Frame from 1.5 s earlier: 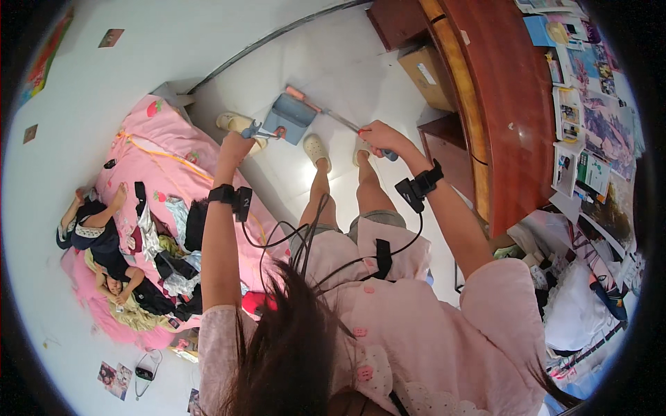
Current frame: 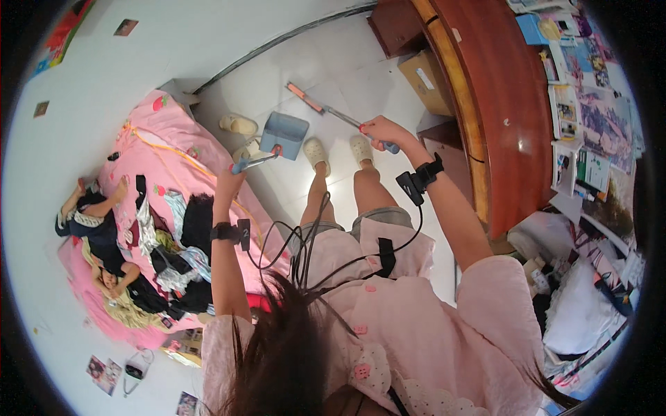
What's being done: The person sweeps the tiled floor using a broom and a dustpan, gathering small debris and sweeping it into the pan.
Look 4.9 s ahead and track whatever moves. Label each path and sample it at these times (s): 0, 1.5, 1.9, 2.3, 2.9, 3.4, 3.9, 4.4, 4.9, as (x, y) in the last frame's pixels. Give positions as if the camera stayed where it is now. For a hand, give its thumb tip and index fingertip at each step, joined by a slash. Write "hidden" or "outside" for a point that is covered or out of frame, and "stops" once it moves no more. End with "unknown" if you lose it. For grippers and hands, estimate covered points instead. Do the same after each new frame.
blue long-handled dustpan: (282, 137) (369, 276) (380, 288) (381, 297) (383, 299) (387, 300) (399, 302) (399, 303) (402, 309)
orange and blue broom: (333, 112) (357, 233) (363, 268) (348, 272) (365, 281) (381, 285) (361, 289) (389, 293) (387, 293)
left hand: (245, 173)/(238, 184) (391, 304)/(394, 307) (408, 303)/(409, 303) (403, 304)/(404, 304) (400, 305)/(400, 304) (405, 302)/(406, 302) (414, 306)/(415, 306) stops
right hand: (363, 130)/(367, 138) (375, 225)/(384, 222) (371, 253)/(377, 251) (361, 260)/(366, 256) (374, 270)/(375, 262) (381, 274)/(385, 271) (368, 280)/(372, 275) (386, 286)/(389, 283) (389, 287)/(389, 282)

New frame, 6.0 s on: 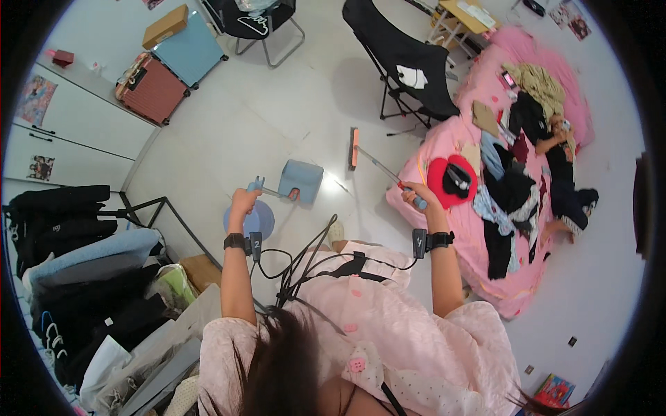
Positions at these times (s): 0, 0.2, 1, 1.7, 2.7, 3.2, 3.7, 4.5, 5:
blue long-handled dustpan: (300, 183) (290, 146) (255, 62) (287, 6) outside outside outside outside outside
orange and blue broom: (378, 164) (362, 141) (311, 44) (321, 34) (355, 0) outside outside outside outside
left hand: (259, 192)/(253, 200) (253, 165)/(249, 176) (241, 70)/(234, 76) (268, 8)/(260, 12) outside outside outside outside outside
right hand: (405, 182)/(404, 188) (391, 153)/(392, 157) (322, 49)/(325, 51) (327, 39)/(329, 39) (357, 5)/(357, 7) outside outside outside outside

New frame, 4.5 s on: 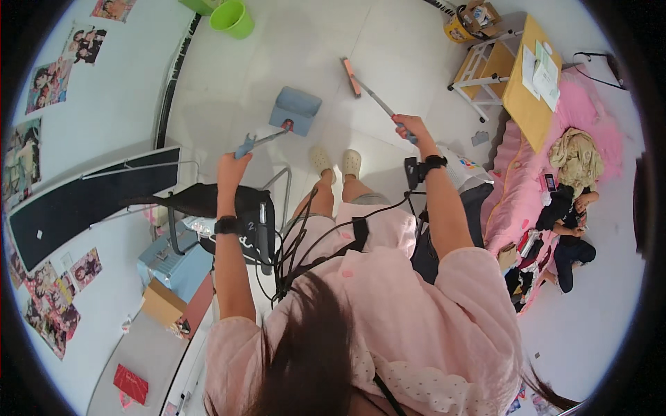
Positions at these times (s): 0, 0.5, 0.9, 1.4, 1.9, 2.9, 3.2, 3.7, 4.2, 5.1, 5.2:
blue long-handled dustpan: (293, 113) (306, 102) (309, 90) (305, 89) (288, 106) (286, 109) (288, 113) (287, 114) (288, 118) (274, 60) (272, 54)
orange and blue broom: (374, 97) (412, 83) (368, 89) (366, 62) (333, 86) (334, 86) (331, 102) (336, 89) (328, 114) (414, 41) (411, 39)
left hand: (249, 155)/(239, 164) (274, 133)/(266, 137) (288, 123)/(280, 128) (274, 132)/(266, 138) (269, 131)/(258, 135) (267, 142)/(256, 145) (265, 144)/(256, 149) (261, 145)/(254, 151) (263, 149)/(253, 152) (216, 117)/(212, 117) (213, 112)/(211, 111)
right hand: (394, 117)/(393, 119) (419, 103)/(419, 103) (377, 104)/(378, 111) (387, 81)/(386, 85) (356, 95)/(356, 100) (361, 103)/(361, 104) (352, 116)/(351, 118) (363, 111)/(362, 108) (362, 123)/(360, 124) (431, 54)/(431, 58) (430, 54)/(431, 58)

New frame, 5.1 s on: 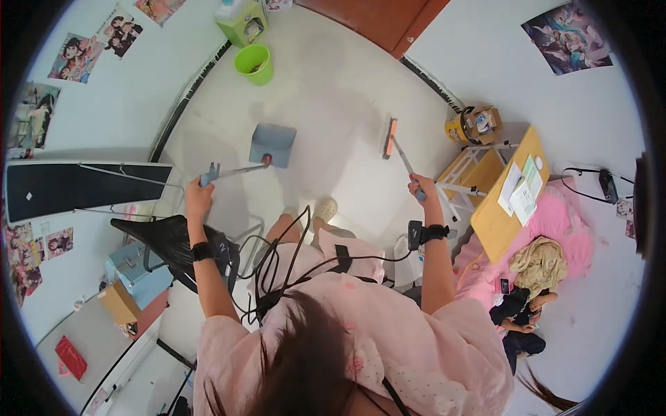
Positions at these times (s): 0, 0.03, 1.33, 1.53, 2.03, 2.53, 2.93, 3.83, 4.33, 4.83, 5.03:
blue long-handled dustpan: (272, 148) (271, 142) (230, 40) (235, 41) (245, 45) (235, 44) (235, 44) (230, 50) (234, 45) (230, 38) (234, 45)
orange and blue broom: (402, 156) (400, 154) (302, 32) (288, 35) (284, 45) (283, 43) (283, 45) stops
left hand: (209, 186)/(207, 183) (208, 182)/(207, 178) (198, 148)/(201, 151) (210, 155)/(215, 159) (246, 175)/(248, 179) (259, 181)/(259, 183) (254, 165)/(253, 166) (272, 163)/(272, 164) (271, 158)/(271, 159) (269, 163)/(267, 165) (271, 160)/(271, 161)
right hand: (412, 173)/(412, 176) (412, 173)/(412, 176) (328, 29)/(329, 33) (314, 26)/(317, 28) (306, 32)/(309, 34) (305, 30)/(307, 31) (305, 33)/(307, 33) (300, 37)/(303, 36) stops

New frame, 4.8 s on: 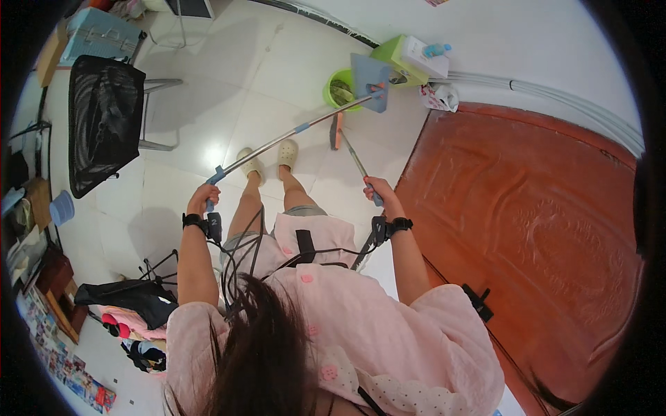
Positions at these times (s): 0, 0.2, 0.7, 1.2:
blue long-handled dustpan: (369, 84) (361, 89) (368, 93) (364, 97)

